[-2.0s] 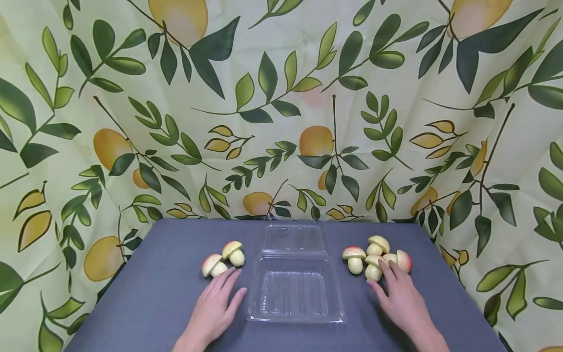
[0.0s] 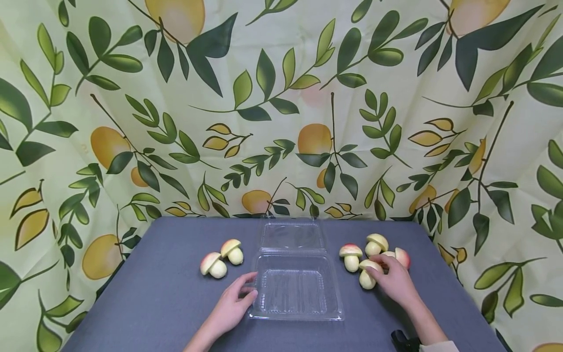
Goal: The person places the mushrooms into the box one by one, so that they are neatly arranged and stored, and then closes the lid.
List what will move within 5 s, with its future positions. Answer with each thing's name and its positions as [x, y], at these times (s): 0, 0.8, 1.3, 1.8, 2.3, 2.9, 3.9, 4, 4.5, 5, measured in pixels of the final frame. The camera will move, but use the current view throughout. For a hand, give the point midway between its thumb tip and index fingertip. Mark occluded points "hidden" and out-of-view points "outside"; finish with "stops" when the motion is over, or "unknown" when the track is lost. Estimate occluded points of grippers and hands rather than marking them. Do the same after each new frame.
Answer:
toy mushroom with red-tinted cap: [369, 274] [357, 269] [333, 266] [312, 270] [294, 275] [280, 278] [271, 276] stops
right hand: [373, 265] [360, 259] [335, 259] [313, 263] [294, 269] [279, 273] [284, 270] [287, 270] [311, 264] [342, 250]

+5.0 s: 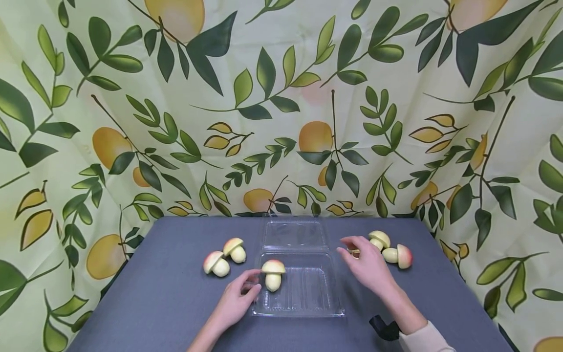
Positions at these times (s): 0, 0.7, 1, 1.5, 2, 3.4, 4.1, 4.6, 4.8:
toy mushroom with red-tinted cap: [355, 252] [357, 256] [358, 256] [356, 259] [347, 255] [298, 271] stops
right hand: [344, 247] [363, 244] [362, 249] [361, 252] [354, 246] [303, 266] [307, 265] [333, 255] [344, 253]

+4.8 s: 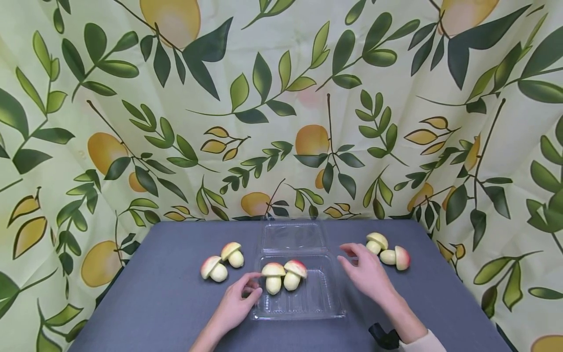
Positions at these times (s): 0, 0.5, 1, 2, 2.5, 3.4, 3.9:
toy mushroom with red-tinted cap: [396, 257] [396, 257] [396, 257] [395, 257] [395, 257] [379, 264] [362, 264]
right hand: [342, 255] [366, 252] [387, 252] [406, 254] [406, 255] [387, 261] [369, 259]

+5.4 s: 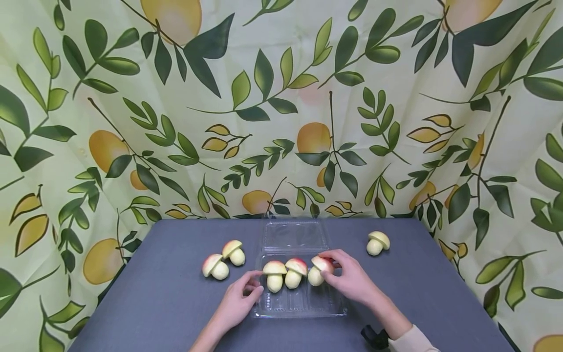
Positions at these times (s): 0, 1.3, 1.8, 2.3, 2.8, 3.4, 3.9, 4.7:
right hand: [322, 267] [319, 264] [335, 253] [354, 242] [372, 229] [384, 232] [384, 237] [380, 238]

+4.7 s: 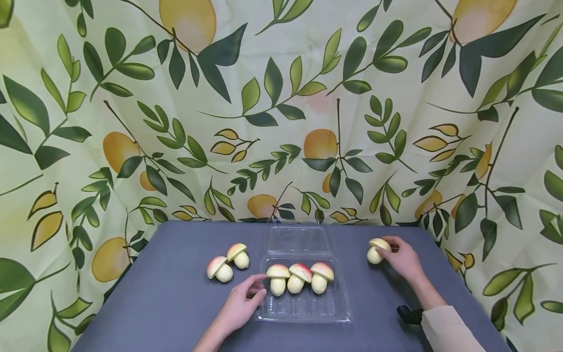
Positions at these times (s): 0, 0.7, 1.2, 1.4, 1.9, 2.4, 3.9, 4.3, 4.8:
toy mushroom with red-tinted cap: [377, 250] [364, 253] [351, 267] [345, 272] [334, 287] [329, 295] [326, 300] stops
left hand: [269, 286] [269, 286] [269, 286] [269, 287] [269, 287] [269, 286] [269, 285] [269, 284] [258, 277]
right hand: [385, 245] [370, 247] [355, 261] [349, 267] [335, 283] [331, 294] [344, 280] [342, 285] [341, 286]

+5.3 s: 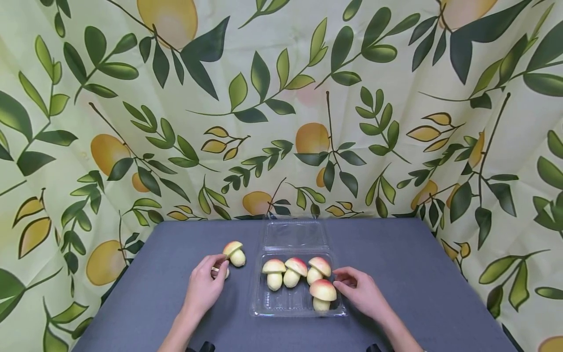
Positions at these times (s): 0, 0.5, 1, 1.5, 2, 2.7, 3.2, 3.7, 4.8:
toy mushroom with red-tinted cap: [218, 271] [218, 271] [217, 267] [216, 266] [230, 266] [259, 269] [281, 283] [293, 293] [296, 295]
left hand: [227, 263] [216, 261] [216, 261] [217, 259] [232, 259] [265, 265] [288, 279] [302, 290] [292, 284]

